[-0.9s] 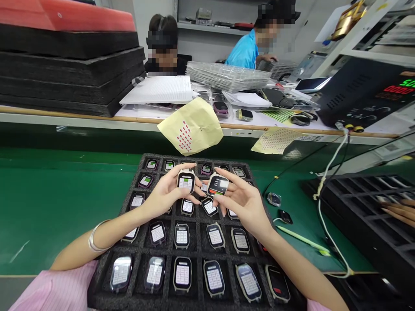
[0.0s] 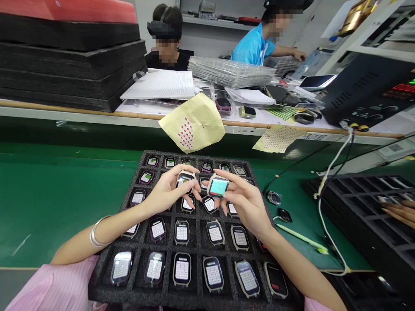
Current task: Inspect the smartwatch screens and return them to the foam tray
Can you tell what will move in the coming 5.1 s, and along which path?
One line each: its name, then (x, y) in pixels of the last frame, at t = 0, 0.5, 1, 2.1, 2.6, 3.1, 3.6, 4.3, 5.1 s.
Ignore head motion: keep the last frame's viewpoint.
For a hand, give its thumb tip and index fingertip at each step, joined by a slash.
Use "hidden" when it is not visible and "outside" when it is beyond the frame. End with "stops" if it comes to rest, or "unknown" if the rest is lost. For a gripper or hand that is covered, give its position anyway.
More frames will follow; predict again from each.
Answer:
silver smartwatch: (186, 181) (184, 177) (174, 174) hidden hidden hidden hidden hidden (167, 179)
silver smartwatch: (218, 187) (218, 183) (225, 184) hidden hidden hidden hidden (227, 185) (227, 185)
purple smartwatch: (187, 164) (187, 164) (187, 164) (187, 173) (193, 164) (195, 177) (185, 182) hidden hidden
silver smartwatch: (204, 183) (204, 183) (204, 183) (222, 170) (218, 180) (219, 187) (215, 189) hidden hidden
left hand: (197, 182)/(199, 171) (196, 187)/(195, 160) (179, 182)/(180, 166) (193, 178)/(190, 168) (184, 172)/(186, 167) (189, 178)/(196, 166) (187, 175)/(195, 164) (190, 185)/(198, 168) unknown
right hand: (223, 191)/(215, 170) (215, 195)/(213, 167) (226, 189)/(221, 174) (215, 178)/(218, 163) (220, 179)/(213, 168) (226, 179)/(215, 173) (219, 185)/(211, 175) outside/(257, 230) unknown

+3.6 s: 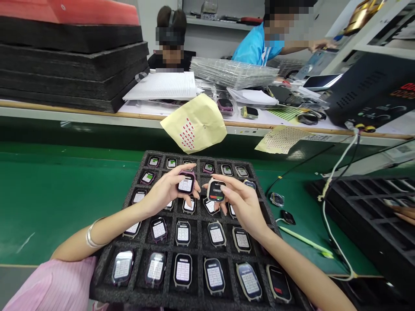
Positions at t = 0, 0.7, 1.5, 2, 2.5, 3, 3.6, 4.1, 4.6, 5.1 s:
purple smartwatch: (186, 183) (184, 188) hidden hidden hidden (194, 186) (190, 182) stops
silver smartwatch: (217, 190) hidden hidden hidden (231, 182) (228, 194) (222, 192) (225, 198) (219, 195) (209, 184)
left hand: (188, 175)/(197, 165) (191, 186)/(200, 169) unknown
right hand: (221, 186)/(212, 176) outside/(258, 232) unknown

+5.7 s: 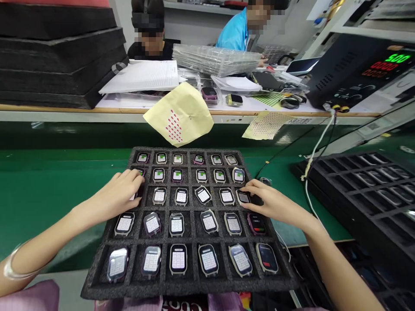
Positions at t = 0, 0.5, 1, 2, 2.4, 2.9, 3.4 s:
purple smartwatch: (129, 194) (130, 195) (145, 191) (164, 191) (166, 189) (162, 189) (167, 188)
silver smartwatch: (244, 197) (260, 192) (217, 183) (211, 184) (210, 184) (209, 186) (209, 188)
left hand: (142, 191)/(146, 186) (131, 199)/(132, 194) (154, 200)/(161, 172) (178, 182)/(187, 171) (176, 195)/(187, 168) (179, 184)/(186, 166) (176, 192)/(184, 166)
right hand: (244, 201)/(239, 191) (258, 201)/(252, 185) (213, 196)/(210, 170) (209, 180)/(203, 170) (209, 183)/(203, 168) (205, 188)/(202, 169) (209, 184)/(201, 171)

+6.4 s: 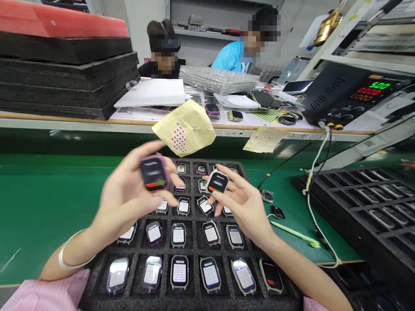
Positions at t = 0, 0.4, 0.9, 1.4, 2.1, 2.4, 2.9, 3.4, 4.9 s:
purple smartwatch: (154, 173) (185, 188) (184, 189) (185, 191) (182, 189) (181, 190) (180, 188) (171, 191) hidden
silver smartwatch: (218, 182) (214, 187) (211, 188) (214, 192) (211, 192) (211, 195) (210, 194) (228, 201) hidden
silver smartwatch: (161, 206) hidden hidden hidden hidden hidden hidden hidden (171, 184)
silver smartwatch: (228, 209) hidden hidden hidden hidden hidden hidden hidden (207, 182)
left hand: (176, 195)/(174, 151) (195, 200)/(196, 170) (190, 201)/(194, 169) (192, 196)/(197, 171) (192, 201)/(194, 170) (191, 194)/(194, 174) (190, 200)/(191, 168) (180, 204)/(180, 169) (172, 195)/(173, 177)
right hand: (220, 192)/(221, 163) (216, 192)/(214, 170) (213, 197)/(212, 171) (215, 194)/(210, 175) (216, 196)/(210, 174) (216, 191)/(207, 178) (208, 204)/(208, 175) (227, 211)/(225, 185) (206, 192)/(206, 173)

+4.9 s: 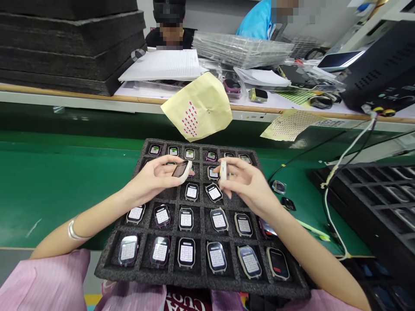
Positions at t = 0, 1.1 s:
silver smartwatch: (182, 170) (189, 179)
silver smartwatch: (224, 170) (225, 184)
left hand: (183, 182)/(184, 163) (193, 185)/(198, 162)
right hand: (221, 181)/(221, 161) (227, 183)/(221, 170)

